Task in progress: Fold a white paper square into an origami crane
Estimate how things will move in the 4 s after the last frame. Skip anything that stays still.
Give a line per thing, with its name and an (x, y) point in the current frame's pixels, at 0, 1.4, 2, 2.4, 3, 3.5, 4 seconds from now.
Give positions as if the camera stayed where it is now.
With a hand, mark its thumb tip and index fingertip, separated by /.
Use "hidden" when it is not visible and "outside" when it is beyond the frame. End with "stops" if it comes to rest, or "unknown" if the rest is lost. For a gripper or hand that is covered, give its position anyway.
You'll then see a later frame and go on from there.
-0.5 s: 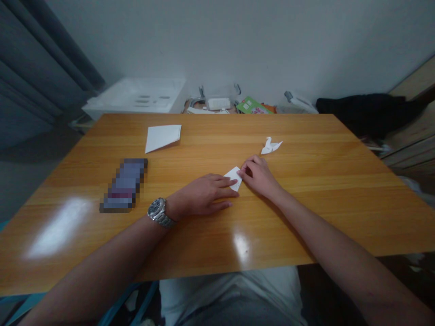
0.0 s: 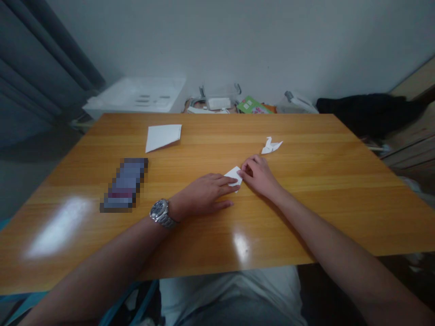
right hand: (239, 171)/(243, 172) (249, 178)/(239, 172) (246, 182)/(235, 175) (246, 179)/(236, 171) stops

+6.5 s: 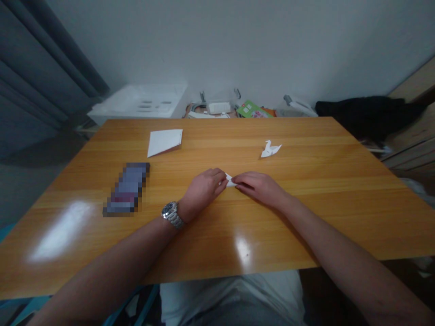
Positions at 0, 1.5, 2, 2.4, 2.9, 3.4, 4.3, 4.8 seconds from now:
left hand: (227, 181)/(226, 182) (235, 203)/(241, 186) (238, 203)/(240, 186) (241, 206)/(243, 188) (241, 207)/(243, 187) (241, 206)/(242, 188) (233, 202)/(238, 186) (233, 202)/(238, 187)
right hand: (238, 187)/(232, 184) (245, 184)/(236, 180) (250, 179)/(243, 176) (250, 179)/(243, 175) (250, 180)/(243, 175) (250, 182)/(242, 175) (248, 189)/(239, 175) (247, 192)/(237, 176)

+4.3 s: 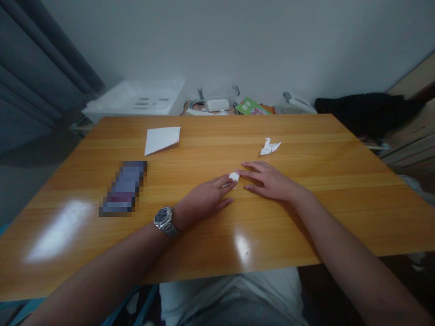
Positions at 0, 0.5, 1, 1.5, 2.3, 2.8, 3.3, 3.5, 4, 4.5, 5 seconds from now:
left hand: (232, 200)/(238, 184) (232, 200)/(237, 185) (233, 200)/(237, 185) (232, 199)/(234, 185) (231, 202)/(238, 186) (231, 201)/(236, 186) (231, 200)/(236, 186) (230, 196)/(233, 187) (226, 188)/(229, 183) (227, 182)/(228, 181) (226, 175)/(227, 173)
right hand: (247, 187)/(238, 173) (246, 190)/(236, 174) (247, 193)/(236, 176) (245, 182)/(237, 166) (242, 195)/(231, 177) (245, 182)/(237, 166) (244, 183)/(237, 166) (243, 183)/(236, 169) (240, 182)/(235, 180) (239, 179)/(236, 180) (239, 177)/(237, 172)

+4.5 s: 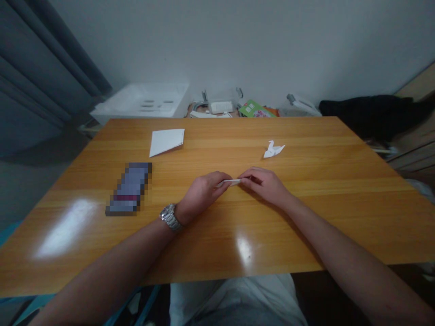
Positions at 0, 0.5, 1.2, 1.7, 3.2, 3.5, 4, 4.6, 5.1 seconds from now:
small folded white origami paper: (231, 182) (230, 182) (226, 183) (224, 184) (225, 190) (225, 190) (228, 184) (228, 185) (229, 189)
right hand: (242, 182)/(239, 182) (242, 179)/(240, 175) (241, 182)/(239, 179) (240, 183)/(239, 181) (236, 185)/(236, 185) (237, 184)/(238, 188) (243, 179)/(243, 182) (242, 181)/(244, 186) (240, 185)/(242, 192)

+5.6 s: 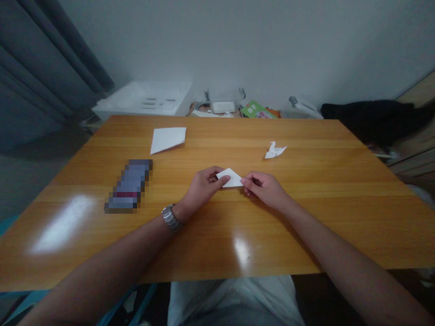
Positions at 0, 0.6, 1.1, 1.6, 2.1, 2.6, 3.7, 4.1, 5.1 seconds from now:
small folded white origami paper: (230, 178) (235, 191) (233, 186) stops
left hand: (231, 178)/(229, 177) (236, 187)/(235, 177) (234, 183)/(231, 179) stops
right hand: (242, 181)/(245, 189) (238, 184)/(237, 184) (238, 181)/(239, 182) (237, 181)/(239, 183) (237, 181)/(239, 182) (239, 181)/(241, 180) (240, 180)/(240, 181) (239, 182)/(239, 185) (240, 182)/(239, 185)

